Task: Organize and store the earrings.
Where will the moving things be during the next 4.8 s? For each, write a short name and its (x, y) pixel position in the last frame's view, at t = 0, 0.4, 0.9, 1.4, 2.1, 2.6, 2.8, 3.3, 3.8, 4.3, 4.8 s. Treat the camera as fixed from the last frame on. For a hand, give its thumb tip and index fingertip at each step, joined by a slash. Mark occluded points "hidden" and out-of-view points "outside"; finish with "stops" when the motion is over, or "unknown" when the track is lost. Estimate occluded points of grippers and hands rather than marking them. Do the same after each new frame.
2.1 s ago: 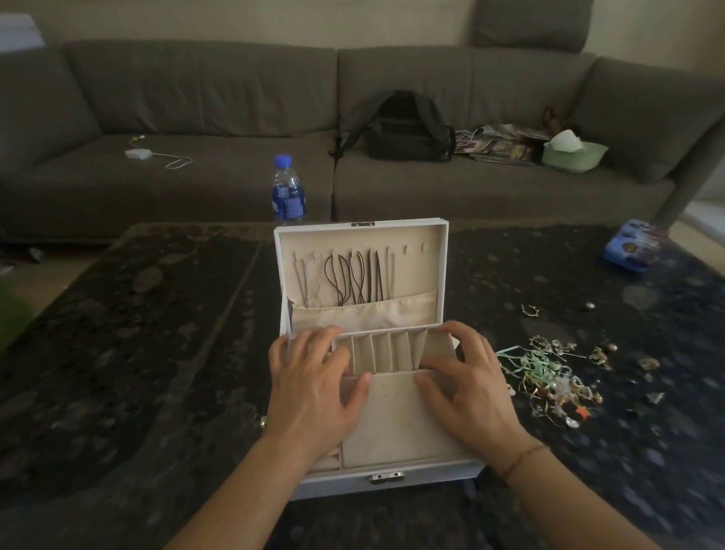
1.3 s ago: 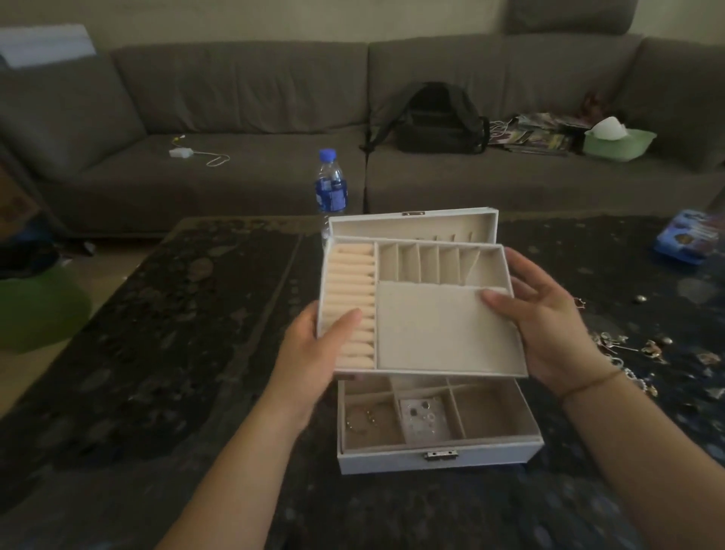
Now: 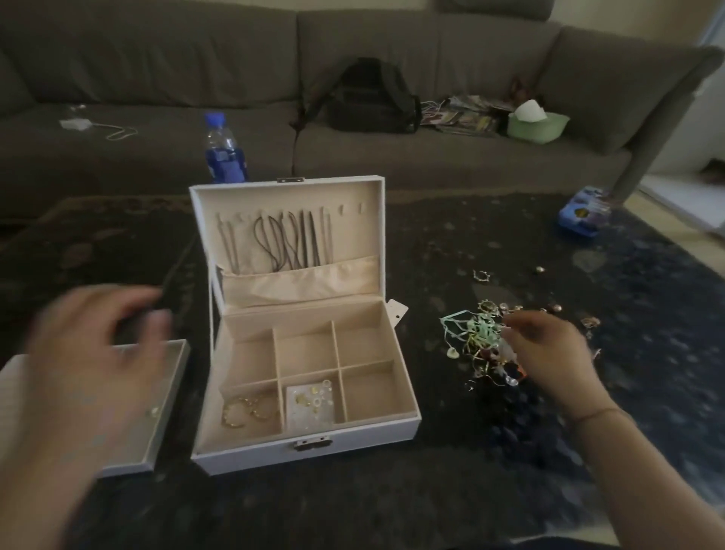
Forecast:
green ribbon bow earring: (469, 329) (483, 322) (496, 323) (517, 292) (513, 306) (555, 295) (581, 294) (547, 361) (439, 346) (369, 367) (323, 387)
green ribbon bow earring: (481, 337) (481, 337) (506, 344) (484, 322) (459, 301) (545, 403) (545, 403) (545, 403) (495, 419) (442, 395) (341, 345)
left hand: (163, 321)/(155, 296) (454, 330)/(463, 315) (465, 308)/(466, 312) (515, 273)/(518, 281) (393, 266)/(399, 275) (543, 331)/(541, 317) (514, 290)/(521, 304) (532, 374)/(539, 394) (411, 355)/(426, 389) (358, 354)/(359, 399) (327, 346)/(333, 377)
right hand: (504, 329)/(501, 319) (470, 369)/(473, 350) (505, 362)/(524, 370) (518, 308)/(519, 268) (537, 309)/(518, 327) (557, 296)/(545, 314) (580, 301)/(561, 310) (548, 362)/(536, 374) (496, 425)/(496, 415) (420, 347)/(420, 354) (341, 338)/(348, 354)

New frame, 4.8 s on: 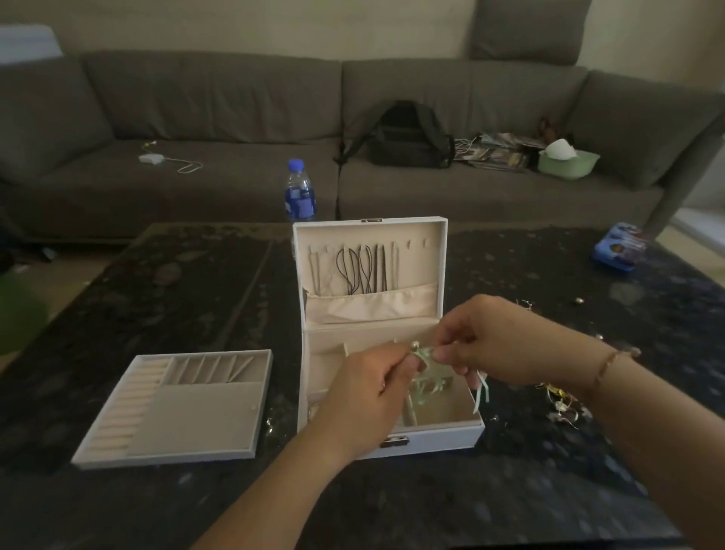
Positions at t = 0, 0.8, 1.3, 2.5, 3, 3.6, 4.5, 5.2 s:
green ribbon bow earring: (428, 387) (377, 335) (459, 360) (427, 410) hidden hidden (430, 408) (430, 408)
green ribbon bow earring: (436, 356) (402, 329) (477, 368) (442, 411) hidden hidden hidden hidden
left hand: (419, 357)/(426, 382) (372, 331)/(388, 340) (393, 379)/(417, 355) (409, 384)/(426, 373) (447, 396)/(463, 391) (506, 360)/(511, 344) (504, 350)/(511, 344) (541, 397)/(551, 386)
right hand: (428, 352)/(435, 364) (392, 313)/(394, 320) (474, 355)/(476, 359) (463, 397)/(440, 394) (449, 419)/(438, 375) (531, 365)/(539, 363) (624, 384)/(616, 367) (566, 409)/(560, 400)

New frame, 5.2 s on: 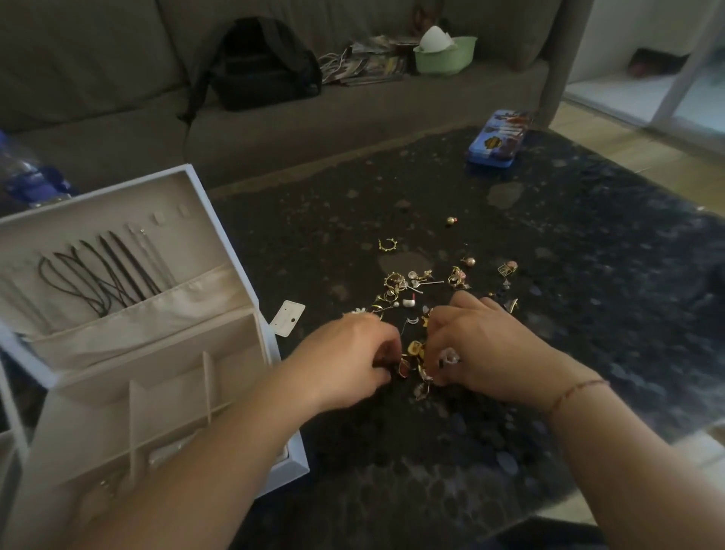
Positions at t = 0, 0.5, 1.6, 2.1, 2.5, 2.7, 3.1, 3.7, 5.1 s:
twisted gold wire earring: hidden (421, 369) (347, 349) (289, 282) (276, 286) (283, 287) (290, 283) (315, 289) (342, 255)
twisted gold wire earring: hidden hidden hidden hidden hidden hidden (373, 332) (374, 277) (353, 268)
pearl drop earring: hidden hidden hidden hidden hidden hidden hidden (373, 323) (365, 347)
left hand: (394, 371)/(405, 352) (411, 360)/(412, 349) (350, 334)/(352, 332) (295, 294)/(304, 294) (284, 294)/(292, 302) (279, 299)/(294, 301) (289, 293)/(306, 292) (315, 271)/(332, 280) (339, 251)/(368, 258)
right hand: (422, 378)/(417, 367) (432, 386)/(425, 370) (374, 340)/(374, 343) (360, 319)/(354, 318) (360, 323)/(355, 325) (376, 338)/(377, 345) (381, 316)/(366, 299) (381, 278)/(373, 280) (378, 249)/(376, 230)

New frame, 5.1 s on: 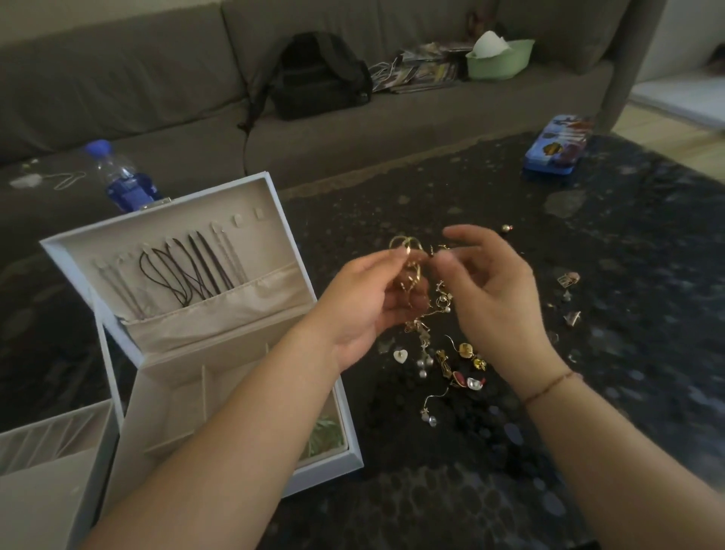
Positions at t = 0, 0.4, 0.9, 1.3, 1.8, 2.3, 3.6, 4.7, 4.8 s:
twisted gold wire earring: (404, 259) (358, 214) (351, 227) (355, 244) (324, 289) (177, 366) (159, 398) (178, 423) (178, 423)
twisted gold wire earring: (415, 272) (389, 222) (383, 227) (390, 244) (337, 303) (165, 358) (96, 359) (103, 355) (111, 359)
pearl drop earring: (424, 349) (405, 313) (395, 289) hidden hidden hidden hidden hidden hidden
left hand: (402, 255)/(429, 262) (358, 204)/(380, 203) (352, 221)/(375, 219) (354, 236)/(374, 234) (314, 284)/(326, 282) (165, 361)/(183, 356) (107, 365)/(96, 355) (121, 365)/(105, 346) (129, 372)/(111, 350)
right hand: (441, 255)/(439, 236) (400, 294)/(384, 316) (403, 285)/(394, 304) (404, 321)/(406, 329) (349, 305)/(358, 280) (171, 383)/(160, 371) (147, 414)/(141, 403) (97, 358)/(98, 373) (105, 367)/(110, 373)

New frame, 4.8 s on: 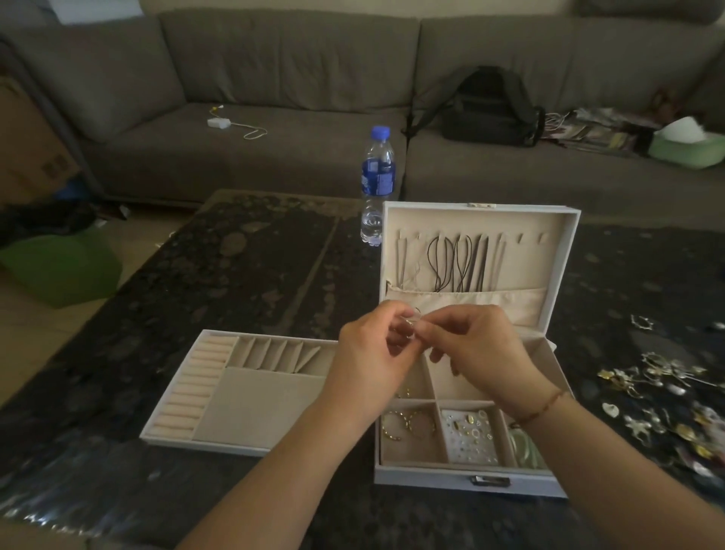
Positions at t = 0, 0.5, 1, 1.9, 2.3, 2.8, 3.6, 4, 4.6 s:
twisted gold wire earring: (412, 319) (408, 359) (406, 365) (402, 376) stops
small studded gold hoop earring: (654, 361) (654, 361) (654, 361) (654, 362) (648, 368) (635, 344) (632, 321) (686, 348) (550, 336)
small studded gold hoop earring: (642, 323) (642, 323) (642, 323) (642, 323) (642, 323) (642, 323) (645, 329) (717, 345) (582, 328)
left hand: (427, 335)/(416, 312) (371, 339)/(382, 323) (453, 399)/(454, 386) (672, 362)/(664, 342) (667, 364)/(670, 365) (651, 337)/(659, 336) (654, 330)/(658, 323) outside/(723, 341) (585, 328)/(580, 326)
right hand: (414, 324)/(414, 330) (399, 355)/(405, 347) (432, 374)/(422, 354) outside outside outside outside outside (593, 350)/(575, 328)

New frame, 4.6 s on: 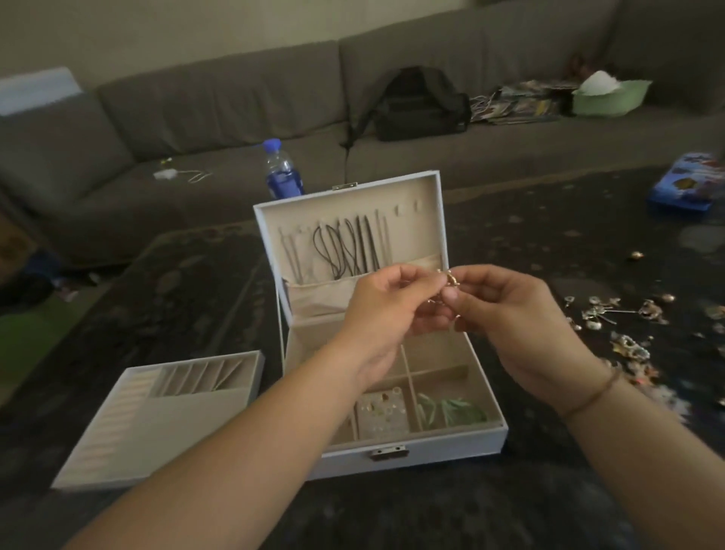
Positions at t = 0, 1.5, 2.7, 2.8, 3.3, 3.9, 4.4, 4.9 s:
small studded gold hoop earring: (436, 297) (371, 371) (371, 371) (371, 371) (371, 371) (371, 371) (371, 371) hidden
small studded gold hoop earring: (451, 280) (376, 368) (376, 368) (376, 368) (376, 368) (376, 368) (376, 368) hidden
white flower cluster earring: (664, 398) (664, 398) (687, 403) (690, 406) (630, 374) (630, 422) (629, 391) (434, 312)
white flower cluster earring: (677, 408) (677, 408) (677, 408) (677, 408) (666, 399) (689, 399) (555, 359) (440, 325)
left hand: (444, 278)/(443, 278) (634, 442)/(621, 437) (689, 377)/(702, 366) (710, 371)/outside (647, 368)/(668, 383) (645, 389)/(687, 410) (661, 392)/(689, 403) (446, 294)/(463, 303)
right hand: (445, 297)/(439, 281) (714, 385)/(697, 377) outside/(717, 392) outside/(712, 380) (685, 395)/(691, 396) (706, 382)/(713, 394) (667, 460)/(644, 436) (670, 413)/(644, 398)

